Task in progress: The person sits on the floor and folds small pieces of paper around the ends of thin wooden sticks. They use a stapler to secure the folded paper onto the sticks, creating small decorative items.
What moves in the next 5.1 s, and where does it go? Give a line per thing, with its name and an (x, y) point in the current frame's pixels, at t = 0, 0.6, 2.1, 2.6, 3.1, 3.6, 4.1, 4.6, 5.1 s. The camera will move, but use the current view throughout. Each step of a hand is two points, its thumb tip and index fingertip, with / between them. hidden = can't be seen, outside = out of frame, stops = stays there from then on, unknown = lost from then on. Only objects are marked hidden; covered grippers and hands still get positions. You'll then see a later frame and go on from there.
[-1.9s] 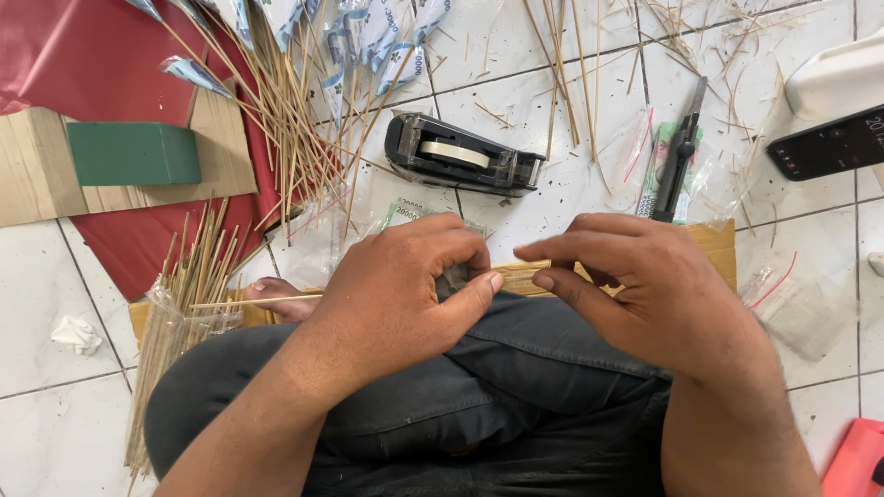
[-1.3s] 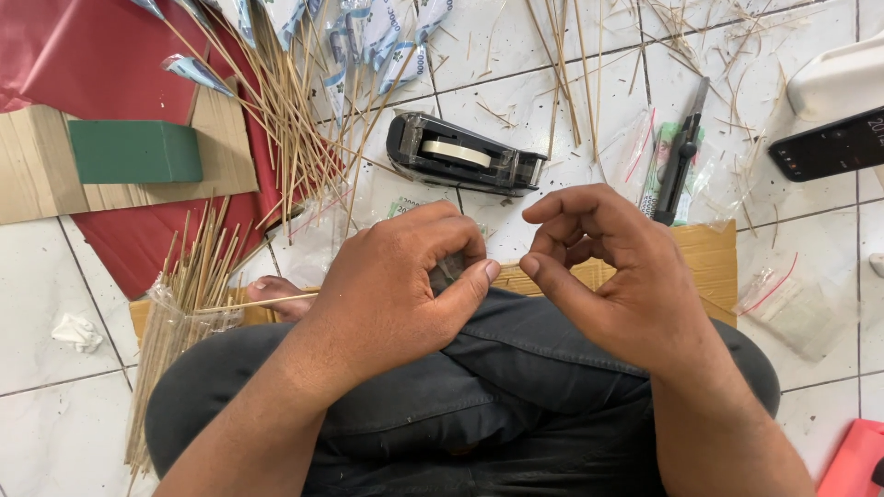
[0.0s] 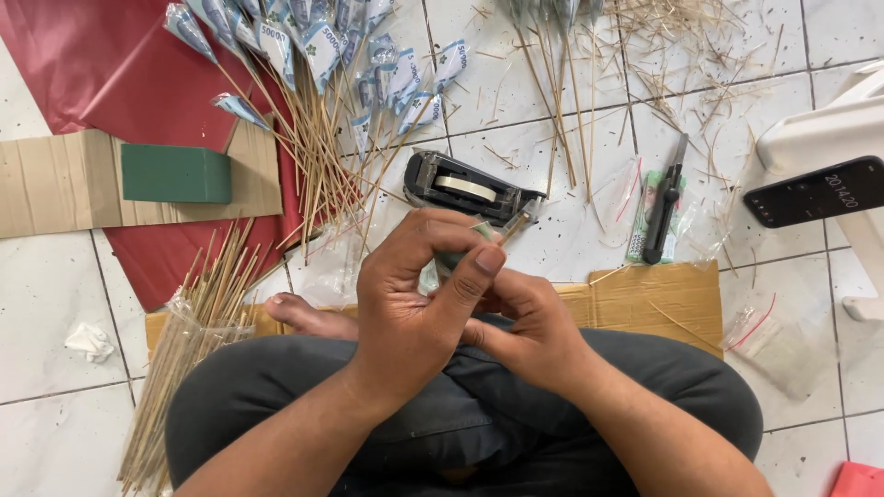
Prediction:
green banknote cone on a wooden stick: (467, 248) (501, 241) (526, 354) (524, 359) (513, 327) (554, 323) (516, 268) stops
left hand: (495, 251)/(488, 254) (525, 285)/(472, 153) (485, 315)/(521, 313) (503, 336)/(520, 323) (492, 291)/(522, 291) (512, 306)/(564, 278) (482, 254)/(484, 256) (492, 266)/(493, 265) (490, 267)/(495, 246)
right hand: (453, 326)/(445, 291) (502, 280)/(488, 280) (488, 290)/(489, 262) (489, 285)/(488, 265) (563, 278)/(581, 225) (570, 325)/(571, 313) (543, 269)/(525, 256) (511, 274)/(499, 263) (518, 263)/(504, 255)

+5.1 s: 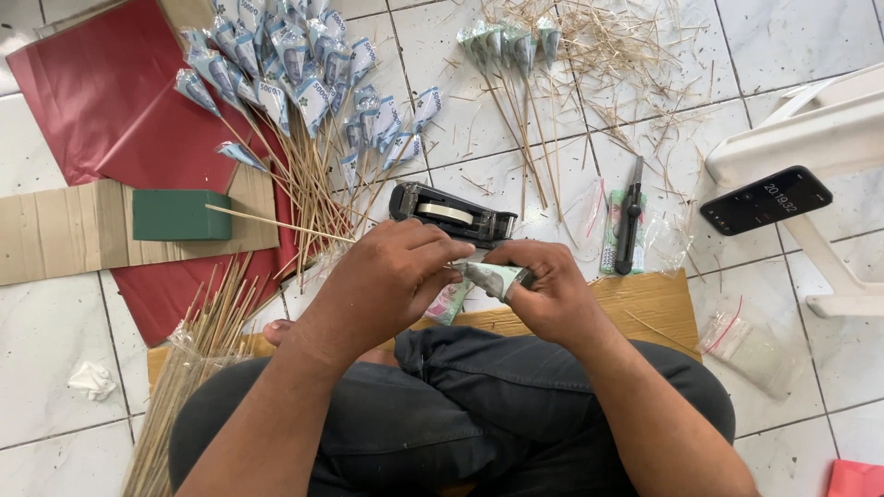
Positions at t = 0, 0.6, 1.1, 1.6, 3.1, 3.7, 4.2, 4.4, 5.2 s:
green banknote cone on a wooden stick: (490, 279) (492, 289) (495, 284) (494, 247) (463, 250) (456, 256) (453, 243) (419, 215) (461, 58)
left hand: (463, 272)/(467, 254) (470, 291)/(472, 273) (468, 298)/(484, 262) (475, 267)/(478, 235) (475, 282)/(460, 267) (481, 270)/(453, 211) (477, 268)/(399, 170) (440, 233)/(385, 169) (286, 148)/(238, 118)
right hand: (491, 271)/(478, 264) (492, 287)/(478, 281) (509, 288)/(490, 281) (495, 283)/(505, 251) (492, 272)/(493, 254) (480, 270)/(491, 257) (495, 261)/(493, 250) (489, 261)/(485, 250) (543, 221)/(530, 213)

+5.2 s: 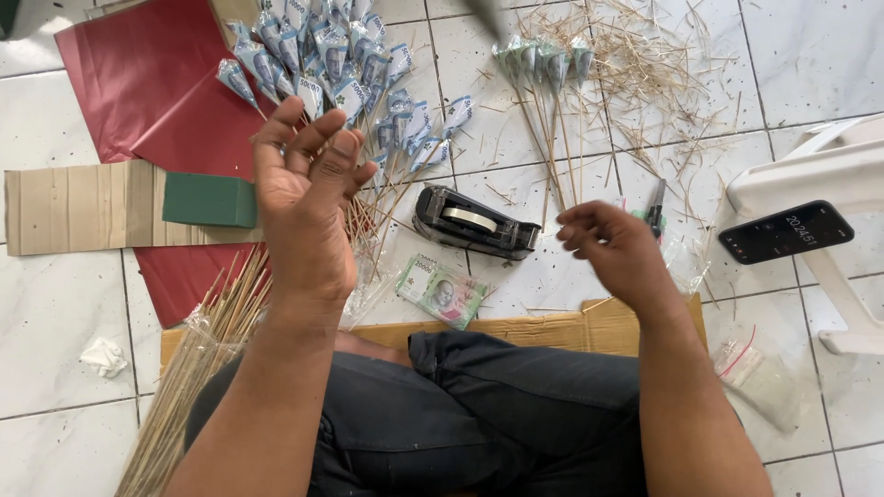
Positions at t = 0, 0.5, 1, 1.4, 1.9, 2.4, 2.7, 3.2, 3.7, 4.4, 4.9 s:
green banknote cone on a wooden stick: (506, 69) (581, 97) stops
green banknote: (443, 290) (443, 290) (443, 290) (443, 290) (440, 284) (473, 271) (501, 261) (504, 273) (510, 253) (510, 246) (526, 246)
left hand: (346, 140)/(298, 108) (378, 158)/(346, 120) (359, 153)/(343, 125) (345, 147)/(343, 132) (344, 143)/(345, 130) (491, 241)/(502, 233) (503, 253)/(507, 255) (510, 228)/(519, 220) (507, 233)/(510, 213) (488, 222)/(492, 206) (503, 247)/(507, 228)
right hand: (571, 233)/(559, 224) (590, 207)/(585, 201) (584, 199)/(592, 193) (465, 296)/(464, 286) (491, 285)/(485, 273) (549, 251)/(518, 252) (560, 242)/(566, 190) (558, 240)/(544, 254) (542, 244)/(554, 245) (553, 239)/(551, 241) (558, 249)/(560, 234)

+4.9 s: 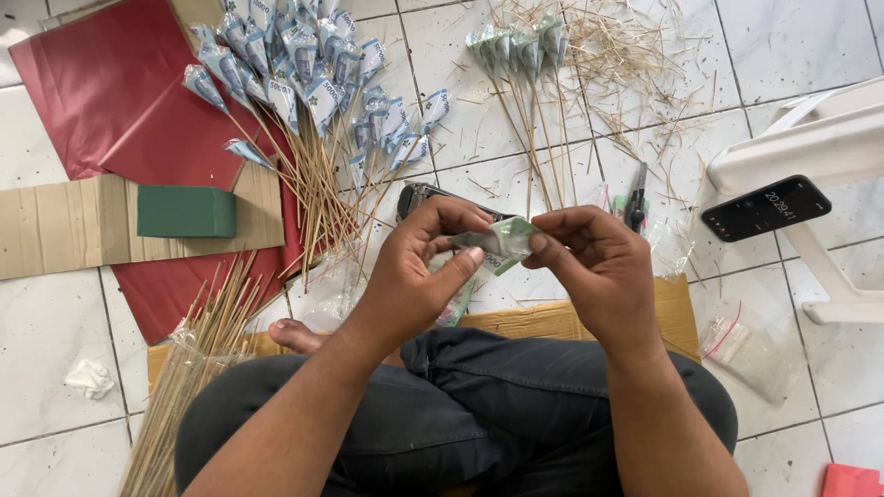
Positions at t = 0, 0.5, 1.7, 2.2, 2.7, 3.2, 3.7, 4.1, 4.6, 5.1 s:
green banknote: (500, 244) (491, 248) (479, 248) (482, 255) (485, 262) (474, 293) (479, 311) (453, 337) (437, 301) (438, 280)
left hand: (479, 246)/(482, 226) (478, 241)/(478, 213) (475, 242)/(467, 226) (479, 252)/(473, 233) (479, 254)/(476, 236) (472, 279)/(487, 278) (478, 295)/(486, 310) (472, 310)/(477, 327) (453, 296)/(451, 307) (462, 298)/(456, 303)
right hand: (535, 243)/(537, 228) (500, 260)/(513, 215) (518, 260)/(518, 238) (529, 264)/(530, 244) (533, 284)/(536, 258) (517, 290)/(511, 276) (512, 217)/(508, 201) (502, 226)/(502, 230) (530, 235)/(532, 245) (547, 189)/(544, 196)

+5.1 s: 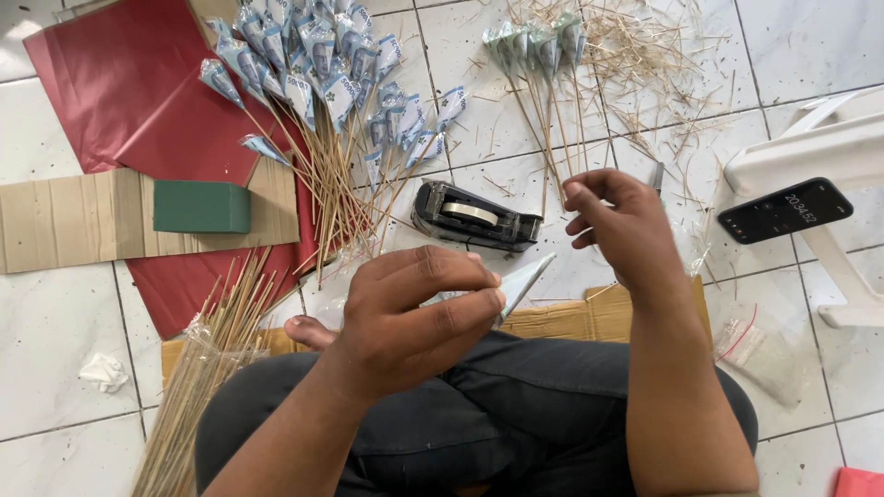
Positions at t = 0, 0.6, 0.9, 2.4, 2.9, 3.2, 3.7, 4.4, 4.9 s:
green banknote: (517, 284) (544, 271) (536, 273) (544, 254) (544, 284) (546, 287) (541, 285) (574, 337) (521, 299)
left hand: (500, 299)/(495, 304) (527, 305)/(531, 299) (526, 303)/(531, 304) (526, 299)/(510, 246) (534, 309)/(539, 293) (532, 316)/(529, 309) (540, 307)/(526, 294) (566, 363)/(551, 365) (529, 332)/(520, 305)
right hand: (570, 187)/(566, 194) (560, 297)/(566, 265) (538, 296)/(546, 260) (552, 287)/(580, 246) (542, 336)/(565, 284) (539, 334)/(552, 302) (536, 347)/(545, 316) (581, 405)/(591, 370) (526, 322)/(545, 320)

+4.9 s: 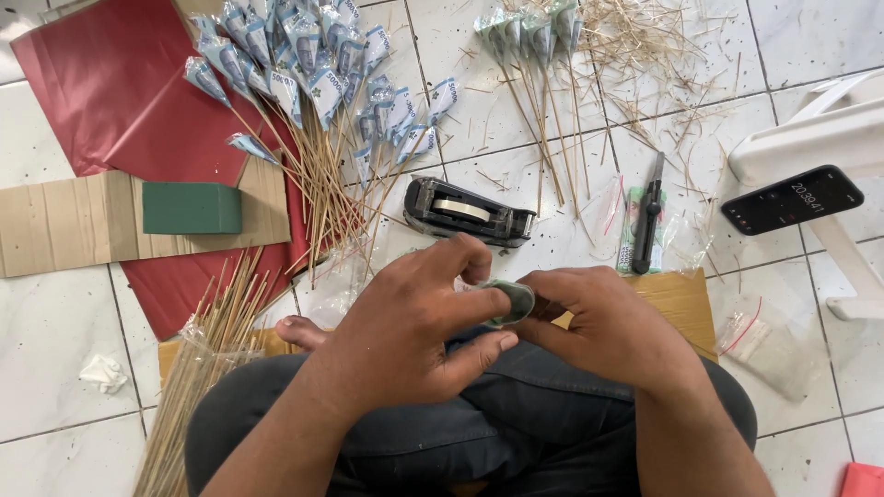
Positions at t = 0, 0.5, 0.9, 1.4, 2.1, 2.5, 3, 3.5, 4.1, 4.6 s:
green banknote: (507, 302) (526, 298) (499, 298) (531, 322) (535, 294) (536, 311) (498, 278) (497, 275) (478, 255) (461, 246)
left hand: (511, 339)/(503, 311) (523, 340)/(534, 309) (518, 306)/(521, 285) (545, 346)/(551, 299) (515, 322)/(515, 324) (529, 338)/(518, 328) (498, 308)/(496, 298) (473, 274)/(442, 201) (452, 250)/(428, 203) (502, 272)/(494, 238)
right hand: (515, 325)/(535, 323) (531, 305)/(519, 295) (543, 311)/(545, 263) (547, 306)/(543, 297) (523, 333)/(542, 318) (537, 379)/(552, 335) (509, 313)/(511, 292) (507, 301)/(508, 279) (509, 287)/(503, 271) (505, 277)/(493, 251)

